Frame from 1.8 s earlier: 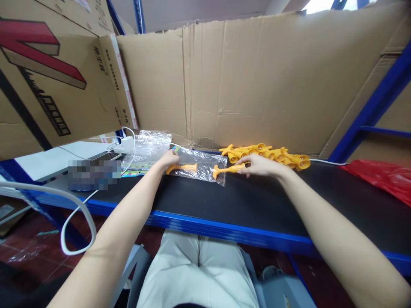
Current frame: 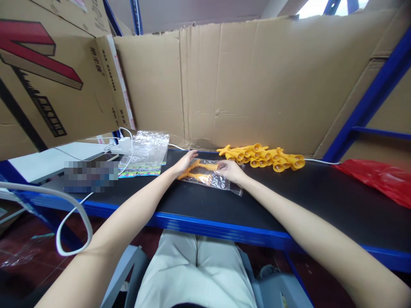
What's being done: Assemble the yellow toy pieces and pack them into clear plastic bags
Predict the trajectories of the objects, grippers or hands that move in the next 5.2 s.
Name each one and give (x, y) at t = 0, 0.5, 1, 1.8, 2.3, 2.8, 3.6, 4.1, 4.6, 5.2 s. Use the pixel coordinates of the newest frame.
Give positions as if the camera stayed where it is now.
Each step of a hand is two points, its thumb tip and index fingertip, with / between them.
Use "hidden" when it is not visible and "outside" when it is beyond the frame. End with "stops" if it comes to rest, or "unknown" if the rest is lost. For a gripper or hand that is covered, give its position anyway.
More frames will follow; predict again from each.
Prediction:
clear plastic bag with colorful header: (207, 175) (206, 174) (205, 174) (201, 168) hidden hidden (198, 168) (201, 169) (205, 173) (206, 173)
yellow toy piece: (205, 166) (205, 166) (204, 165) (196, 162) stops
yellow toy piece: hidden hidden hidden hidden (227, 153) (229, 155) (230, 162) (225, 168) stops
left hand: (192, 152)/(199, 150) (193, 154)/(201, 156) (200, 160)/(203, 161) (193, 162)/(191, 157) unknown
right hand: (214, 172)/(215, 167) (213, 172)/(215, 167) (213, 172)/(212, 166) (229, 152)/(230, 150) (228, 154)/(230, 151) (229, 152)/(230, 149) (240, 155)/(237, 154) (233, 164)/(233, 159) (233, 172)/(234, 173) (232, 170)/(234, 171)

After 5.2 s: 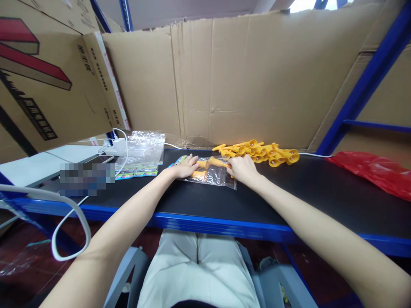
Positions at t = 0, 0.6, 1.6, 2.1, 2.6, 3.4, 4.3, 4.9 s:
clear plastic bag with colorful header: (203, 171) (204, 171) (204, 166) (202, 166) (201, 165) (197, 162) stops
yellow toy piece: (220, 163) (212, 164) (206, 158) (202, 161) stops
yellow toy piece: hidden hidden hidden hidden hidden (226, 156) (220, 157) (226, 168)
left hand: (199, 164)/(197, 157) (201, 164)/(197, 155) (201, 162)/(195, 148) (199, 164)/(187, 149) (198, 161)/(195, 160) (194, 160)/(190, 163) (195, 162)/(192, 164) (196, 162)/(194, 164)
right hand: (229, 167)/(231, 168) (221, 167)/(220, 165) (213, 159)/(216, 156) (212, 160)/(214, 160) (210, 164)/(208, 162) (224, 161)/(224, 153) (219, 159)/(219, 154) (230, 172)/(227, 169)

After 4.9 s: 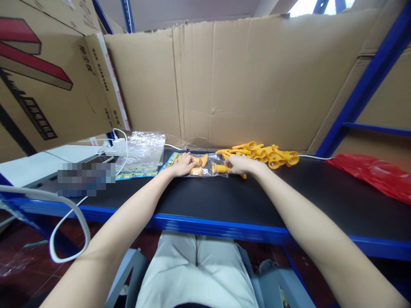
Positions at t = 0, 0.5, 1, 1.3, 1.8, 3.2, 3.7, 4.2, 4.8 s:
yellow toy piece: (226, 169) (213, 163) (210, 173) (205, 173) (203, 172) (197, 169) (197, 169) hidden hidden
yellow toy piece: hidden hidden hidden hidden hidden (246, 140) (232, 167) (207, 166) (207, 164)
left hand: (196, 163)/(194, 165) (191, 155)/(189, 160) (189, 152)/(188, 157) (190, 153)/(188, 158) (192, 160)/(191, 158) (185, 159)/(185, 157) (189, 160)/(188, 157) (200, 157)/(195, 157) (194, 151)/(193, 154)
right hand: (230, 174)/(227, 171) (219, 163)/(218, 164) (219, 166)/(216, 166) (220, 168)/(216, 168) (217, 171)/(214, 170) (243, 136)/(250, 134) (224, 171)/(217, 166) (210, 169)/(205, 166) (217, 163)/(218, 162)

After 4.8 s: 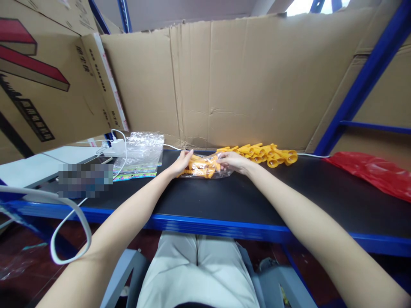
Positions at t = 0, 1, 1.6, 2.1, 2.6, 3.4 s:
clear plastic bag with colorful header: (203, 166) (194, 162) (193, 168) (196, 175) (201, 177) (202, 182)
left hand: (192, 150)/(192, 154) (184, 162)/(189, 160) (182, 156)/(182, 157) (193, 155)/(192, 160) (191, 159)/(187, 158) (185, 162)/(186, 160)
right hand: (216, 163)/(216, 162) (218, 152)/(224, 167) (218, 158)/(217, 159) (218, 159)/(218, 159) (220, 157)/(220, 158) (223, 165)/(221, 165)

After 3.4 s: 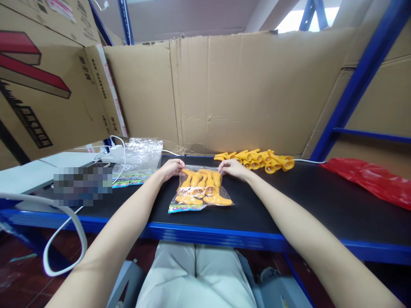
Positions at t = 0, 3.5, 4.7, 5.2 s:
clear plastic bag with colorful header: (200, 188) (300, 165) (304, 166) (304, 166)
clear plastic bag with colorful header: hidden (140, 158) (181, 164) (183, 164)
left hand: (183, 168)/(184, 166) (158, 165)/(155, 158) (185, 168)/(182, 163) (185, 171)/(183, 166)
right hand: (221, 171)/(219, 171) (309, 157)/(316, 154) (219, 169)/(219, 164) (227, 169)/(231, 170)

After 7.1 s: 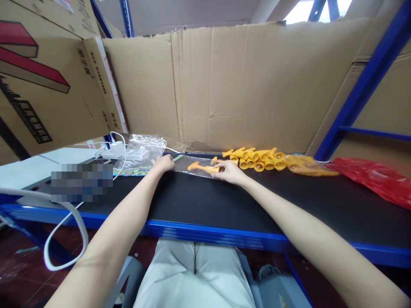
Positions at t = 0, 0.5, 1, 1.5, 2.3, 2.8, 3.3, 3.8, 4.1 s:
clear plastic bag with colorful header: (193, 165) (214, 161) (214, 166) (210, 168) (192, 165) (193, 165) (194, 166) (205, 173) (206, 172)
yellow toy piece: (204, 169) (205, 165) (200, 171) (194, 172) (181, 170) (181, 168) (185, 170) (194, 175) (193, 174)
yellow toy piece: (223, 162) hidden hidden hidden (225, 163) (231, 151) (225, 165) (212, 169) (206, 167)
left hand: (174, 163)/(173, 161) (188, 158)/(188, 151) (188, 164)/(189, 159) (188, 163)/(187, 162) (173, 166)/(171, 156) (173, 166)/(171, 157) (182, 162)/(181, 159) (194, 163)/(195, 161) (192, 156)/(196, 159)
right hand: (212, 174)/(212, 173) (214, 170)/(215, 169) (212, 179)/(209, 171) (212, 179)/(206, 172) (231, 168)/(230, 162) (236, 156)/(237, 153) (231, 169)/(229, 165) (218, 175)/(216, 167) (218, 176)/(213, 168)

